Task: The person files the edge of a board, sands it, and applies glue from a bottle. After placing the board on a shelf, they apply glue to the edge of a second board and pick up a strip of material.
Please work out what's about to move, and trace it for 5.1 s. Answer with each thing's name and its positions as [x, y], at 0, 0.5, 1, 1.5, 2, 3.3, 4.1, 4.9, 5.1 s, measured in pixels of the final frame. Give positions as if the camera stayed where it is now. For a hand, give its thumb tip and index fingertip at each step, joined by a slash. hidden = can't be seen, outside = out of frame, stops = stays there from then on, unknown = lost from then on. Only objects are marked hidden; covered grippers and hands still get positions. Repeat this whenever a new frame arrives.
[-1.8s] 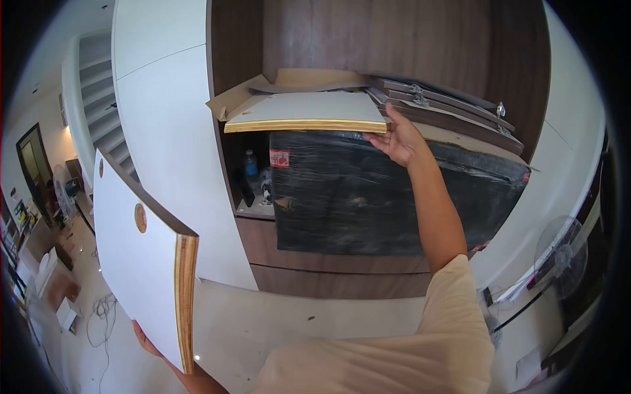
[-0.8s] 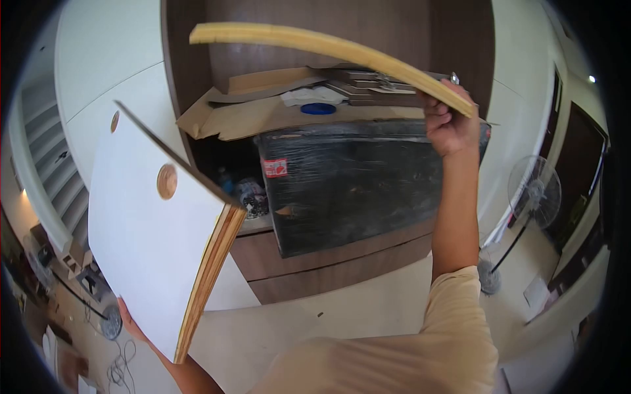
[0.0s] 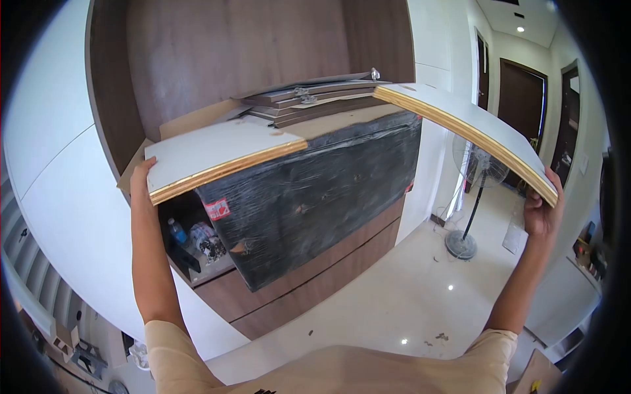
white plywood board with hinge holes: [473, 128] [497, 139] [491, 175] [444, 280] [450, 318] hidden hidden hidden hidden
left hand: [152, 157]/[157, 157] [169, 160]/[169, 168] [146, 135]/[144, 140] [317, 311]/[310, 302] [305, 332]/[302, 329] unknown
right hand: [549, 169]/[542, 169] [558, 189]/[552, 188] [545, 218]/[540, 218] [465, 282]/[466, 287] [462, 329]/[461, 333] unknown

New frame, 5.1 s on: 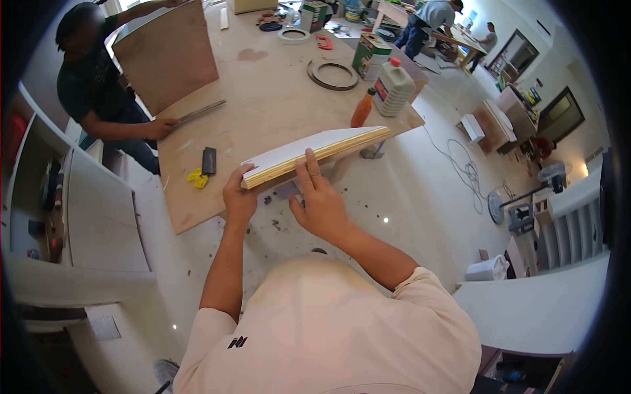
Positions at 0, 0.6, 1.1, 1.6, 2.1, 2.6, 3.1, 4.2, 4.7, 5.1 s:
white plywood board with hinge holes: [314, 154] [315, 140] [305, 126] [297, 129] [303, 150] [308, 173] [313, 184] [289, 158] [282, 150] [282, 150]
left hand: [257, 182]/[252, 166] [257, 168]/[248, 158] [252, 147]/[242, 141] [250, 141]/[241, 139] [255, 169]/[246, 157] [259, 195]/[257, 177] [267, 209]/[261, 193] [255, 204]/[247, 188] [183, 279]/[198, 278] [94, 329]/[96, 306]
right hand: [295, 198]/[303, 161] [345, 173]/[343, 180] [363, 147]/[363, 146] [379, 108]/[377, 104] [388, 122]/[375, 123] [394, 152]/[383, 145] [379, 154]/[363, 156] [344, 156]/[342, 159] [199, 187]/[186, 171] [135, 287]/[139, 277]

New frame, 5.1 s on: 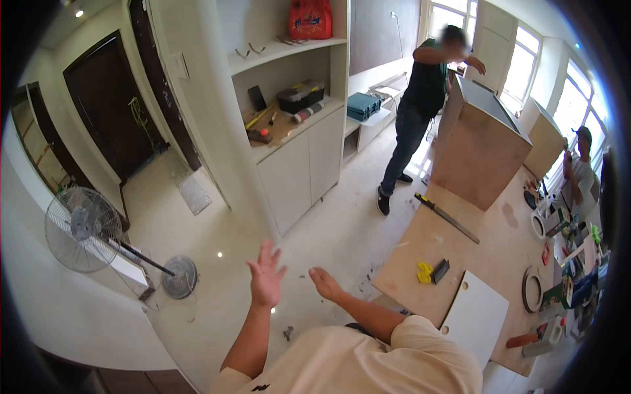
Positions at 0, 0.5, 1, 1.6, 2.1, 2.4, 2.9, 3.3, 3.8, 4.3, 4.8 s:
thin curved edge-banding strip: [256, 49] [256, 49] [256, 49] [258, 47] [259, 45] [260, 44] [255, 47] [253, 47] [254, 40] [319, 25] [330, 204]
left hand: [250, 259]/[269, 243] [250, 299]/[243, 301] [258, 245]/[254, 251] [237, 226]/[236, 227] [247, 212]/[246, 214] [247, 213]/[245, 214] [238, 229]/[237, 231] [235, 234]/[232, 238] [236, 233]/[235, 235] [264, 211]/[261, 212] [305, 230]/[303, 228]
right hand: [307, 272]/[311, 266] [345, 159]/[340, 163] [296, 66]/[298, 69] [259, 51]/[262, 52] [263, 52]/[265, 51] [264, 51]/[267, 53] [264, 45]/[269, 46] [266, 40]/[272, 41] [267, 25]/[272, 26] [333, 30]/[336, 33] [339, 221]/[346, 226]

